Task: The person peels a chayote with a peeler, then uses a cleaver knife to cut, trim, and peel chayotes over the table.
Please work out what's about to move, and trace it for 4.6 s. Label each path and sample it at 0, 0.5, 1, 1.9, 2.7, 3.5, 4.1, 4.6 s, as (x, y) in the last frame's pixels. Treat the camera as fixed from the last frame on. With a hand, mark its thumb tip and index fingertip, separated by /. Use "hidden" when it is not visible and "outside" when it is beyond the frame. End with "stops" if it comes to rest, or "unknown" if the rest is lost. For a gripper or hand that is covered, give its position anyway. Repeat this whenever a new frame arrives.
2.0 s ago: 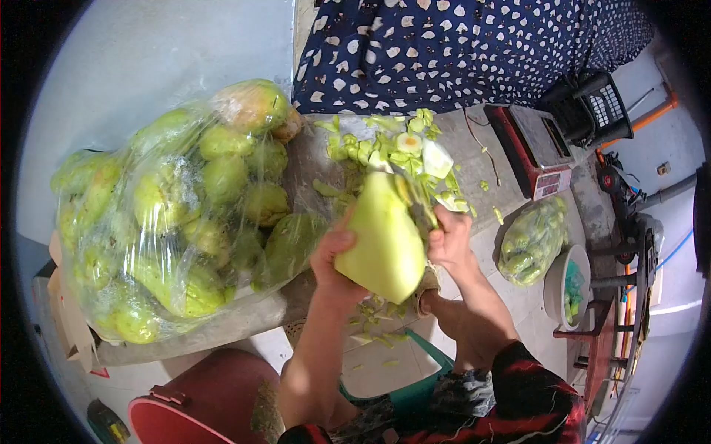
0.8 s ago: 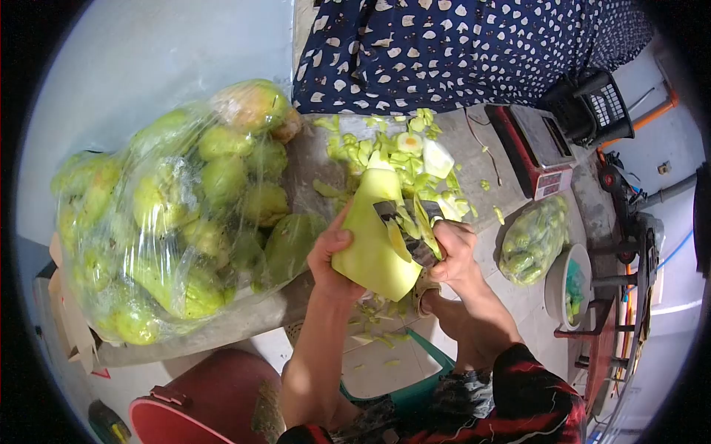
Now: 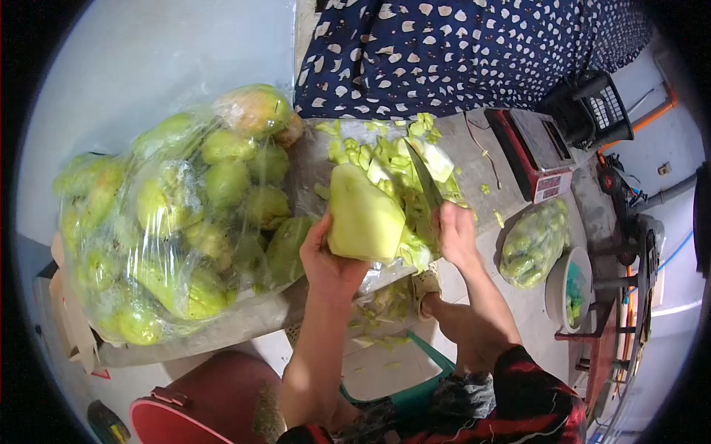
peeled pale green chayote: (364, 216) (361, 216) (346, 219) (361, 228) (366, 222) (357, 220) (348, 225) (364, 231)
steel cleaver knife: (425, 183) (392, 270) (408, 212) (407, 244) (431, 192) (391, 265) (396, 222) (404, 208)
left hand: (317, 217)/(346, 195) (330, 218)/(362, 199) (306, 215)/(334, 193) (341, 227)/(361, 193) (326, 218)/(356, 199) (313, 215)/(358, 196) (300, 217)/(340, 196) (316, 219)/(363, 200)
right hand: (444, 204)/(442, 226) (413, 320)/(434, 269) (423, 239)/(434, 235) (446, 282)/(442, 258) (446, 225)/(448, 227) (409, 315)/(427, 269) (416, 263)/(424, 248) (411, 239)/(426, 236)

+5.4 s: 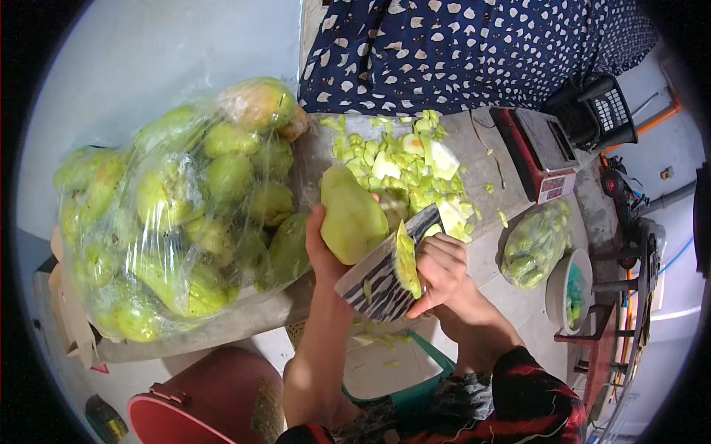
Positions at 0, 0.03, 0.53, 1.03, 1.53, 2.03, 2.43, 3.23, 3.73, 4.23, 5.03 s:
peeled pale green chayote: (352, 216) (352, 217) (353, 220) (348, 217) (350, 222) (348, 219) (351, 225) (359, 229) (360, 233) (372, 236) (354, 227)
steel cleaver knife: (388, 270) (388, 272) (387, 276) (395, 261) (408, 220) (407, 214) (397, 241) (405, 262) (406, 262) (405, 230) (416, 224)
left hand: (310, 205)/(357, 189) (311, 206)/(359, 190) (313, 215)/(359, 195) (303, 212)/(352, 189) (303, 216)/(338, 188) (299, 218)/(340, 188) (309, 223)/(355, 189) (317, 227)/(370, 191) (324, 231)/(371, 193) (330, 231)/(373, 199) (307, 206)/(347, 182)
right hand: (403, 317)/(431, 271) (400, 321)/(430, 273) (403, 327)/(428, 276) (417, 313)/(430, 270) (426, 262)/(434, 253) (430, 254)/(428, 253) (415, 291)/(432, 262) (435, 308)/(440, 277) (437, 307)/(440, 277) (427, 273)/(435, 254) (445, 270)/(447, 247)

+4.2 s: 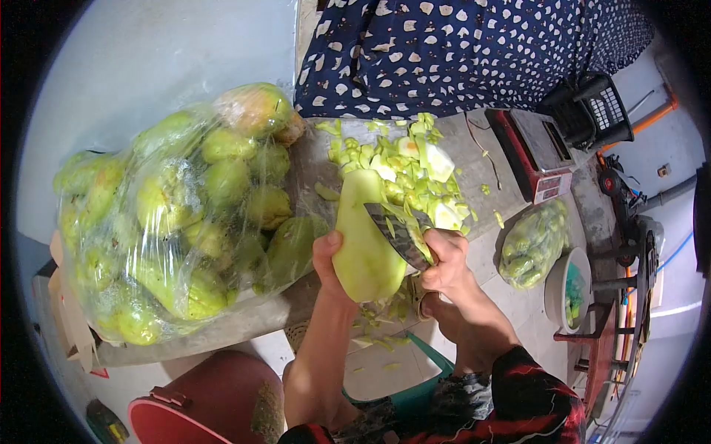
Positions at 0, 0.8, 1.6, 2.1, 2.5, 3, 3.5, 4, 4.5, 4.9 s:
peeled pale green chayote: (367, 239) (349, 230) (346, 226) (341, 223) (342, 228) (349, 234) (357, 238) (357, 236) (352, 219) (345, 221)
steel cleaver knife: (400, 232) (411, 226) (377, 281) (388, 256) (395, 228) (399, 231) (394, 231) (442, 193) (383, 272) (388, 244)
left hand: (325, 234)/(368, 202) (303, 210)/(342, 186) (312, 209)/(358, 197) (307, 209)/(345, 195) (309, 212)/(338, 194) (327, 221)/(343, 195) (334, 230)/(361, 197) (317, 218)/(360, 189) (317, 205)/(363, 194) (316, 210)/(356, 195)
right hand: (421, 274)/(430, 255) (439, 271)/(442, 248) (392, 331)/(422, 281) (410, 301)/(431, 265) (415, 261)/(431, 251) (417, 270)/(436, 254) (413, 272)/(430, 252) (471, 230)/(440, 239) (398, 318)/(426, 273) (404, 292)/(430, 262)

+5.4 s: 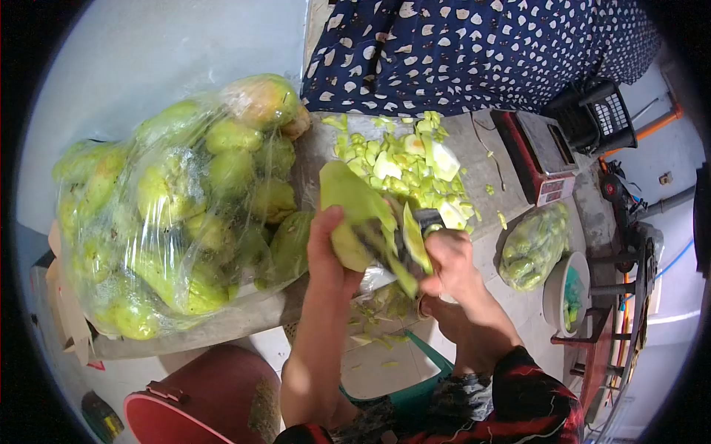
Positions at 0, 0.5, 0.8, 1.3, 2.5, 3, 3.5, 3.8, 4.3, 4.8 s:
peeled pale green chayote: (353, 216) (355, 220) (362, 221) (376, 233) (350, 218) (358, 221) (367, 231) (365, 231) (360, 221) (361, 219)
steel cleaver knife: (394, 241) (396, 228) (402, 252) (408, 221) (397, 244) (397, 271) (401, 236) (405, 235) (430, 196) (396, 268)
left hand: (330, 206)/(359, 186) (339, 221)/(356, 182) (342, 222)/(369, 186) (359, 240)/(376, 185) (314, 215)/(363, 184) (317, 226)/(370, 182) (324, 228)/(369, 202) (322, 228)/(369, 199) (321, 208)/(361, 184) (326, 208)/(361, 192)
right hand: (413, 291)/(438, 261) (414, 269)/(436, 251) (426, 298)/(440, 266) (423, 259)/(442, 245) (412, 298)/(440, 261) (426, 322)/(445, 276) (415, 277)/(437, 254) (429, 272)/(438, 253) (446, 233)/(440, 232) (421, 324)/(438, 272)

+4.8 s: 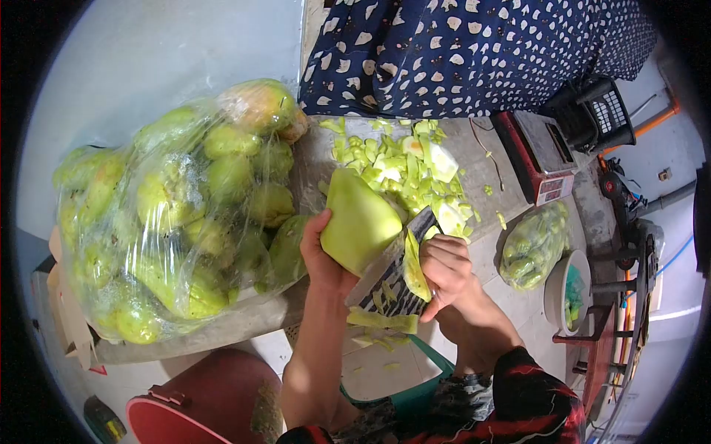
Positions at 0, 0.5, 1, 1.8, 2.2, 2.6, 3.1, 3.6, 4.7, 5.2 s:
peeled pale green chayote: (359, 222) (353, 224) (362, 234) (361, 230) (366, 233) (355, 226) (355, 232) (360, 238) (358, 237) (364, 240)
steel cleaver knife: (394, 270) (401, 259) (397, 256) (401, 244) (419, 197) (404, 268) (410, 260) (396, 254) (393, 273) (397, 260)
left hand: (324, 212)/(359, 195) (311, 212)/(359, 190) (317, 220)/(367, 198) (330, 218)/(364, 199) (327, 217)/(365, 198) (316, 209)/(358, 194) (316, 214)/(360, 200) (328, 224)/(366, 204) (326, 216)/(368, 202) (334, 218)/(379, 204)
right hand: (420, 325)/(437, 273) (430, 304)/(439, 266) (421, 306)/(443, 269) (430, 288)/(444, 260) (434, 236)/(442, 233) (433, 318)/(441, 271) (441, 308)/(443, 268) (425, 298)/(440, 264) (422, 320)/(440, 275) (420, 310)/(440, 269)

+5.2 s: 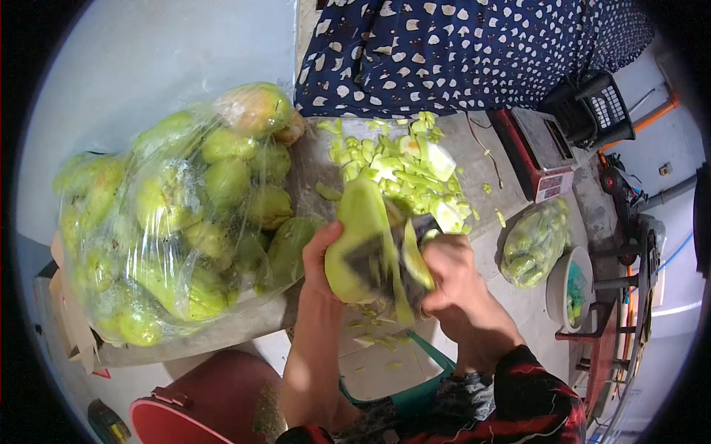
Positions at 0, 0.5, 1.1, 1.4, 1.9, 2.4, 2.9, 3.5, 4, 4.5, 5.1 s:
peeled pale green chayote: (359, 241) (360, 244) (356, 231) (391, 248) (415, 253) (386, 220) (360, 220) (369, 225) (380, 241) (383, 246) (387, 245)
steel cleaver knife: (392, 261) (417, 187) (416, 177) (419, 191) (431, 207) (452, 215) (441, 233) (425, 248) (414, 276) (426, 270) (428, 261)
left hand: (329, 220)/(373, 205) (327, 227)/(372, 204) (353, 225)/(330, 188) (396, 283)/(412, 211) (405, 280)/(442, 224) (396, 248)/(370, 177) (328, 198)/(353, 190) (333, 207)/(359, 194) (353, 202)/(358, 198) stops
right hand: (416, 310)/(436, 269) (429, 214)/(438, 227) (417, 214)/(438, 220) (426, 231)/(441, 224) (448, 247)/(452, 231) (471, 258)/(479, 238) (443, 282)/(453, 264) (423, 304)/(437, 285) (417, 317)/(430, 303) (419, 309)/(434, 308) (426, 300)/(439, 297)

